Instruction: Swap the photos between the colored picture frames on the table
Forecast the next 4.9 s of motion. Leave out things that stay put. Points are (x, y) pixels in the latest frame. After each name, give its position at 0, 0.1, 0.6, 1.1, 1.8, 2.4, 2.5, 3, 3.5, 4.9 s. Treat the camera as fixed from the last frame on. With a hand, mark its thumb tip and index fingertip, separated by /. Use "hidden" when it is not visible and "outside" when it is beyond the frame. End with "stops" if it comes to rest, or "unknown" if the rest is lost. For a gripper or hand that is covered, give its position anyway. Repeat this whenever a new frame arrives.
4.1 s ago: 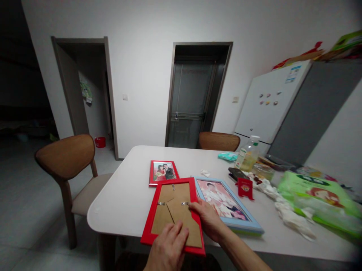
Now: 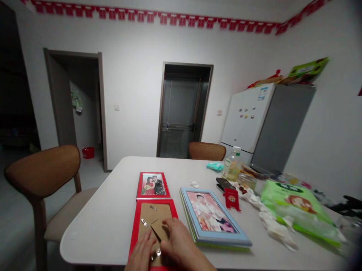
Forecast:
brown cardboard frame backing: (156, 230) (154, 228) (121, 220) (114, 234) (93, 237) stops
purple wedding photo with cream back: hidden hidden (158, 232) (158, 233) (155, 220) (132, 232) (134, 231) (136, 233) (137, 225) (161, 231)
right hand: (166, 241)/(162, 226) (168, 237)/(163, 223) (170, 227)/(169, 213) (178, 227)/(177, 207) (170, 215)/(176, 199) (178, 229)/(176, 226) (178, 229)/(177, 227) (168, 228)/(167, 216) (148, 217)/(154, 197) (172, 224)/(163, 214)

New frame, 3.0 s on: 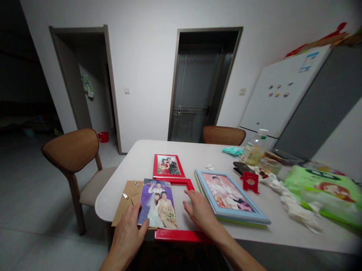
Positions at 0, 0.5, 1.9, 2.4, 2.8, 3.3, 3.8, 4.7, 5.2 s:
brown cardboard frame backing: (129, 202) (129, 202) (129, 202) (129, 202) (129, 202) (135, 200) (179, 210) stops
purple wedding photo with cream back: (158, 204) (159, 197) (181, 204) (179, 204) (176, 206) (179, 206) hidden hidden hidden
left hand: (144, 217)/(144, 204) (158, 221)/(162, 197) (170, 233)/(172, 214) (173, 245)/(176, 222) (150, 239)/(156, 214) (126, 220)/(129, 207) (170, 231)/(174, 217) (169, 243)/(171, 229) (169, 242)/(171, 224)
right hand: (186, 202)/(184, 192) (168, 192)/(172, 176) (190, 199)/(181, 190) (189, 196)/(189, 197) (183, 196)/(182, 190) (142, 217)/(141, 201) (196, 224)/(186, 211) (190, 203)/(187, 201) (189, 206)/(186, 203)

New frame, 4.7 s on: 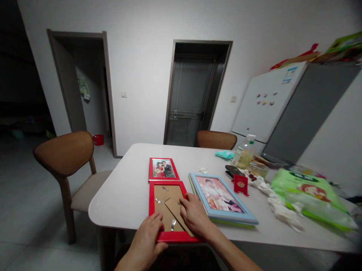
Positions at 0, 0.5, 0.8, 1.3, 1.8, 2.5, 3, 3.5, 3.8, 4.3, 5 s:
large red picture frame: (172, 209) (171, 209) (170, 208) (170, 209) (169, 210) (170, 209) (172, 208) (185, 186) (213, 180) (220, 193) (220, 194)
purple wedding photo with cream back: hidden hidden hidden hidden hidden hidden hidden (188, 180) (213, 179) (220, 192) (219, 192)
small red picture frame: (163, 169) (163, 169) (163, 169) (163, 169) (163, 169) (163, 169) (163, 169) (163, 169) (163, 169) (163, 169) (164, 187)
left hand: (162, 245)/(165, 231) (163, 244)/(165, 226) (161, 242)/(165, 223) (161, 244)/(163, 218) (161, 245)/(164, 218) (160, 247)/(163, 218) (166, 243)/(172, 217) (190, 200)/(179, 185) (201, 193)/(190, 181) (208, 210)/(202, 196) (173, 220)/(168, 199)
right hand: (183, 206)/(181, 203) (183, 208)/(180, 205) (177, 231)/(171, 231) (169, 217)/(163, 211) (164, 207)/(156, 204) (168, 185)/(168, 187) (190, 181)/(186, 180) (195, 193)/(192, 184) (225, 180)/(222, 172) unknown

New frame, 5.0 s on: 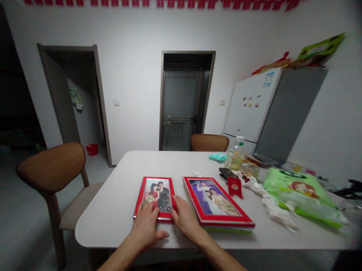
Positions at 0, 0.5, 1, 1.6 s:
small red picture frame: (157, 197) (155, 200) (148, 201) (155, 210)
left hand: (167, 233)/(162, 210) (151, 227)/(155, 206) (142, 218)/(130, 200) (144, 239)/(138, 220)
right hand: (174, 209)/(171, 195) (177, 199)/(176, 187) (159, 233)/(152, 215) (164, 242)/(156, 233)

